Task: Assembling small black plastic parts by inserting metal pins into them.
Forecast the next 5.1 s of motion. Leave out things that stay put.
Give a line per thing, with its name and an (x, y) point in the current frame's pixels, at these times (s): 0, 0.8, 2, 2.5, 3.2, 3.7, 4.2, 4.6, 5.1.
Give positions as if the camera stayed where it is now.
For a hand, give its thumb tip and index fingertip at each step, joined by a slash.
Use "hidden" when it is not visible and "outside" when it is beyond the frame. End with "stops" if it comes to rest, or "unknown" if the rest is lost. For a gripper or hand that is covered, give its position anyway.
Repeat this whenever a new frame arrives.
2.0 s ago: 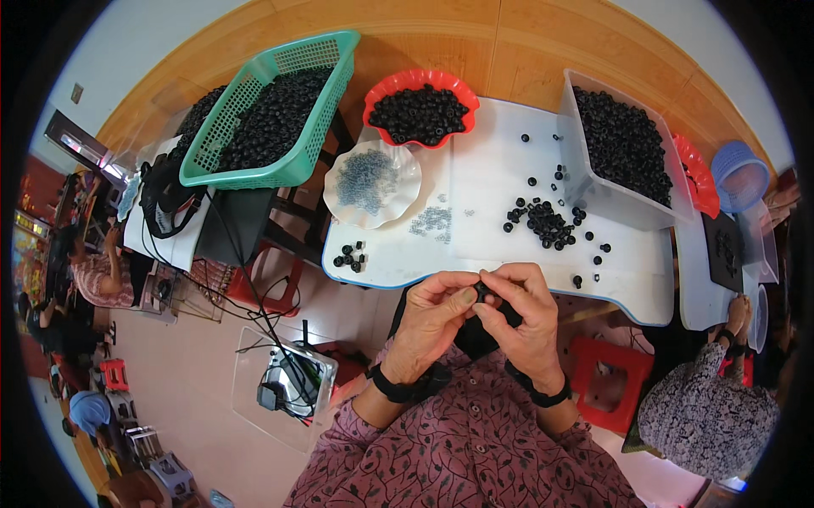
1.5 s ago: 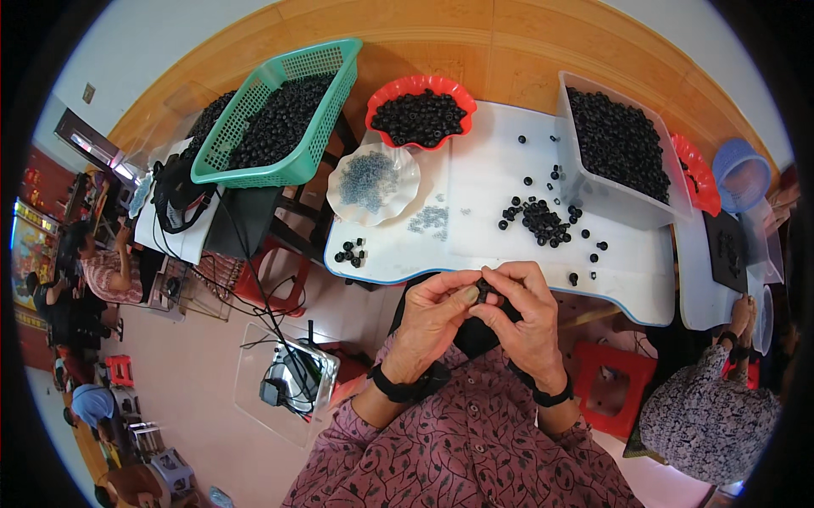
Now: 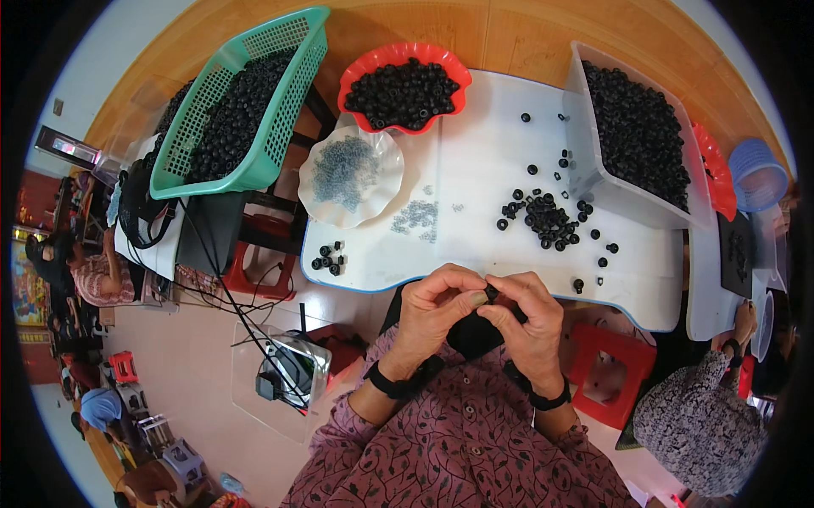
round black plastic cap: (491, 292) (483, 296) (483, 279) (468, 269) (451, 262) (461, 272) (467, 278) (468, 277) (446, 271)
small black plastic insert: hidden hidden hidden (486, 255) (482, 223) stops
left hand: (480, 297)/(482, 285) (486, 318)/(491, 277) (479, 288)/(483, 271) (465, 275)/(470, 260) (441, 265)/(453, 249) (456, 276)/(462, 262) (467, 284)/(470, 265) (465, 283)/(467, 263) (445, 275)/(448, 261)
right hand: (483, 308)/(492, 277) (478, 310)/(489, 284) (494, 278)/(484, 282) (495, 258)/(486, 255) (484, 244)/(488, 235) (473, 275)/(470, 267) (482, 274)/(473, 272) (481, 274)/(468, 272) (486, 257)/(490, 246)

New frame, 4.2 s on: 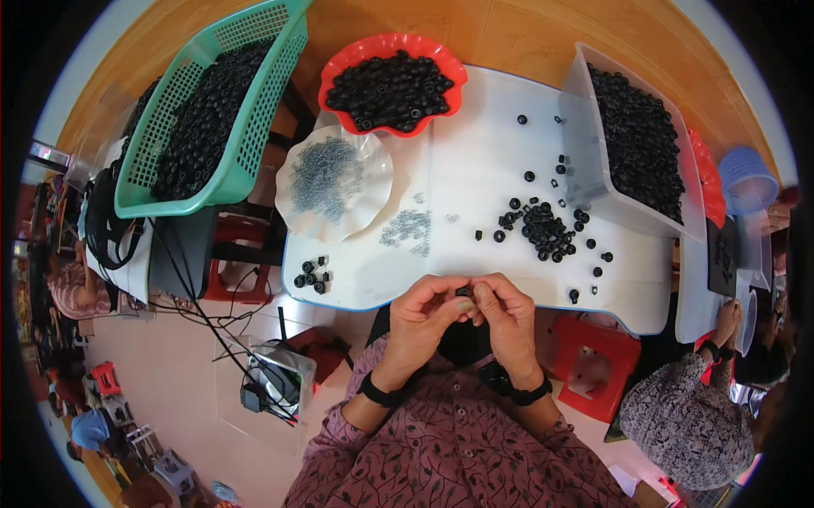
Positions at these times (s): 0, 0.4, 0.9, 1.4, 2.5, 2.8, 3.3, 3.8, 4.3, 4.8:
round black plastic cap: (463, 293) (465, 293) (440, 286) (425, 289) (409, 284) (409, 284) (422, 285) (434, 292) (445, 310) (458, 328)
small metal pin: hidden hidden hidden hidden hidden (418, 247) (430, 273) (438, 287) hidden hidden
left hand: (464, 301)/(466, 281) (461, 299)/(464, 280) (439, 291)/(441, 275) (424, 295)/(425, 279) (407, 290)/(410, 275) (406, 288)/(409, 274) (420, 291)/(424, 273) (426, 298)/(434, 278) (439, 313)/(448, 297) (455, 328)/(466, 318)
right hand: (478, 289)/(469, 287) (477, 289)/(463, 286) (481, 270)/(485, 258) (453, 256)/(453, 249) (422, 250)/(425, 245) (427, 254)/(428, 246) (442, 280)/(446, 268) (454, 291)/(459, 282) (461, 311)/(467, 302) (465, 329)/(471, 312)

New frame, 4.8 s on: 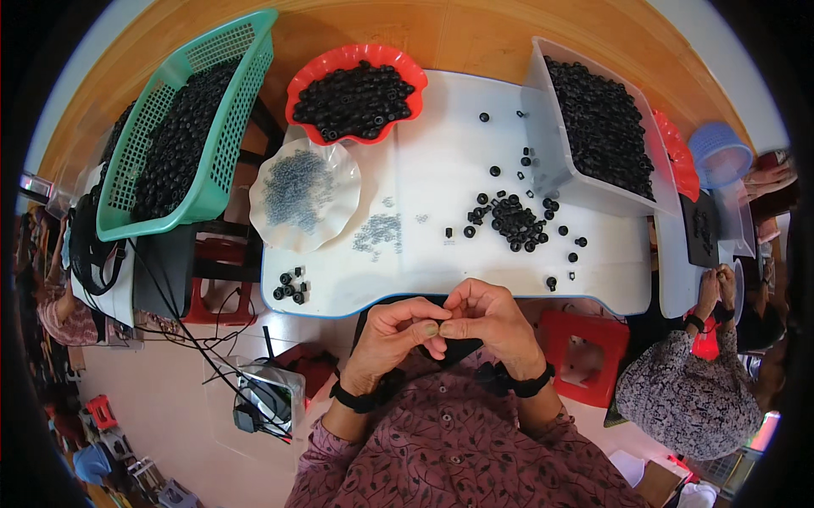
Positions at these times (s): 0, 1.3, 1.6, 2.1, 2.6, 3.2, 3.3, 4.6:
round black plastic cap: (438, 325) (447, 299) (449, 299) (447, 302) (443, 297) (451, 291) (451, 291) (441, 293)
small black plastic insert: hidden hidden hidden (481, 244) (482, 248) (463, 281) (462, 281) (451, 289)
left hand: (434, 325)/(445, 314) (438, 299)/(446, 288) (440, 300)/(448, 289) (437, 302)/(446, 290) (434, 298)/(445, 285) (438, 292)/(450, 279) (438, 293)/(450, 279) (427, 296)/(440, 279)
right hand: (445, 325)/(449, 308) (484, 232)/(488, 223) (483, 228)/(488, 223) (487, 249)/(490, 242) (485, 254)/(481, 243) (471, 285)/(466, 272) (469, 286)/(465, 273) (455, 294)/(452, 283)

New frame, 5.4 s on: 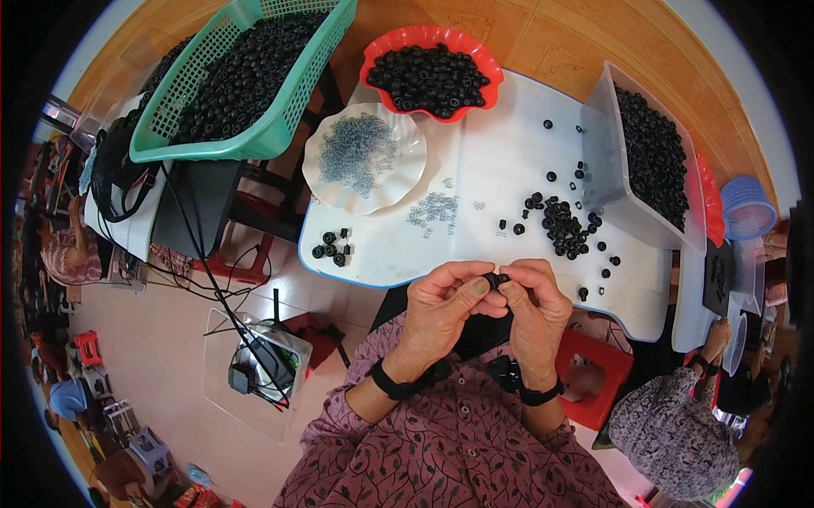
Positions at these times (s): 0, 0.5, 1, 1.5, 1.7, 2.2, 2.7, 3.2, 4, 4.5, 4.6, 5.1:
right hand: (502, 284)/(504, 272) (500, 284)/(503, 272) (503, 281)/(503, 271) (501, 281)/(503, 271) (500, 283)/(502, 272) (503, 284)/(505, 273) (501, 283)/(503, 273) (503, 283)/(506, 274) (500, 287)/(503, 280) (497, 286)/(500, 278) (495, 287)/(498, 278) (485, 297)/(487, 285)

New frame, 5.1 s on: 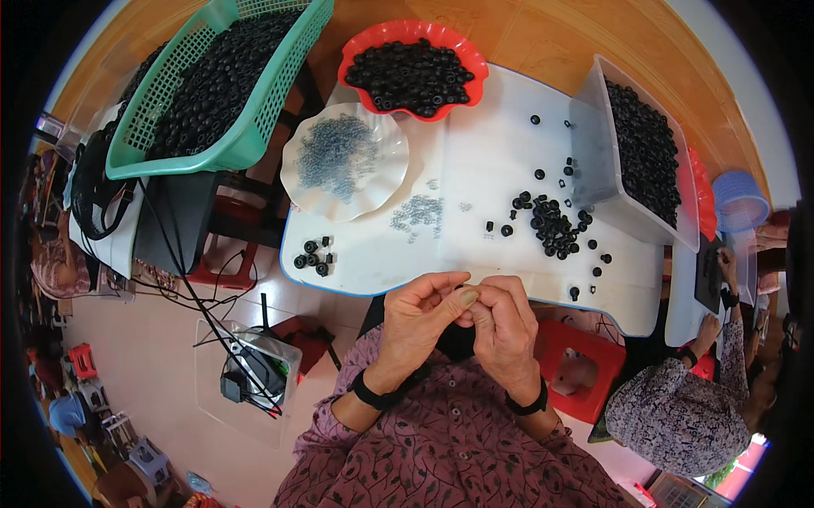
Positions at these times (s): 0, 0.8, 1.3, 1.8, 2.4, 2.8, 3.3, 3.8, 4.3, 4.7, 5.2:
left hand: (464, 293)/(466, 273) (466, 287)/(473, 276) (451, 275)/(471, 265) (442, 264)/(455, 251) (443, 271)/(457, 264) (450, 272)/(461, 266) (452, 271)/(462, 266) (455, 270)/(464, 264) (470, 281)/(477, 264) (481, 280)/(487, 270) (492, 279)/(493, 268)
right hand: (473, 303)/(475, 291) (452, 288)/(455, 268) (471, 286)/(471, 257) (466, 279)/(465, 267) (516, 140)/(517, 129) (535, 237)/(534, 230) (523, 232)/(519, 215) (493, 246)/(497, 237) (485, 275)/(491, 271) (496, 279)/(491, 286) (536, 239)/(538, 234)

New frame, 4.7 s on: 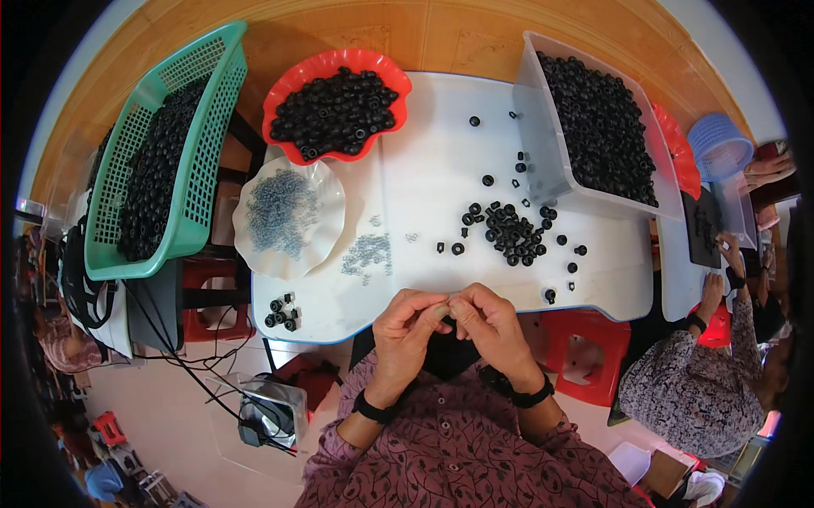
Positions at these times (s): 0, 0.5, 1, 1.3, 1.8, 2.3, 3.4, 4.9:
round black plastic cap: (491, 235) (490, 236) (474, 252) (456, 274) (455, 288) (444, 311) (431, 348) (436, 333)
left hand: (441, 308)/(446, 297) (456, 302)/(456, 289) (458, 292)/(455, 276) (454, 285)/(450, 269) (455, 295)/(456, 279) (439, 319)/(447, 296) (427, 348)/(432, 327) (427, 331)/(435, 319)
right hand: (456, 304)/(455, 310) (495, 252)/(496, 246) (491, 252)/(489, 248) (472, 270)/(470, 266) (481, 279)/(475, 275) (479, 314)/(474, 303) (451, 350)/(452, 345) (471, 227)/(478, 227)

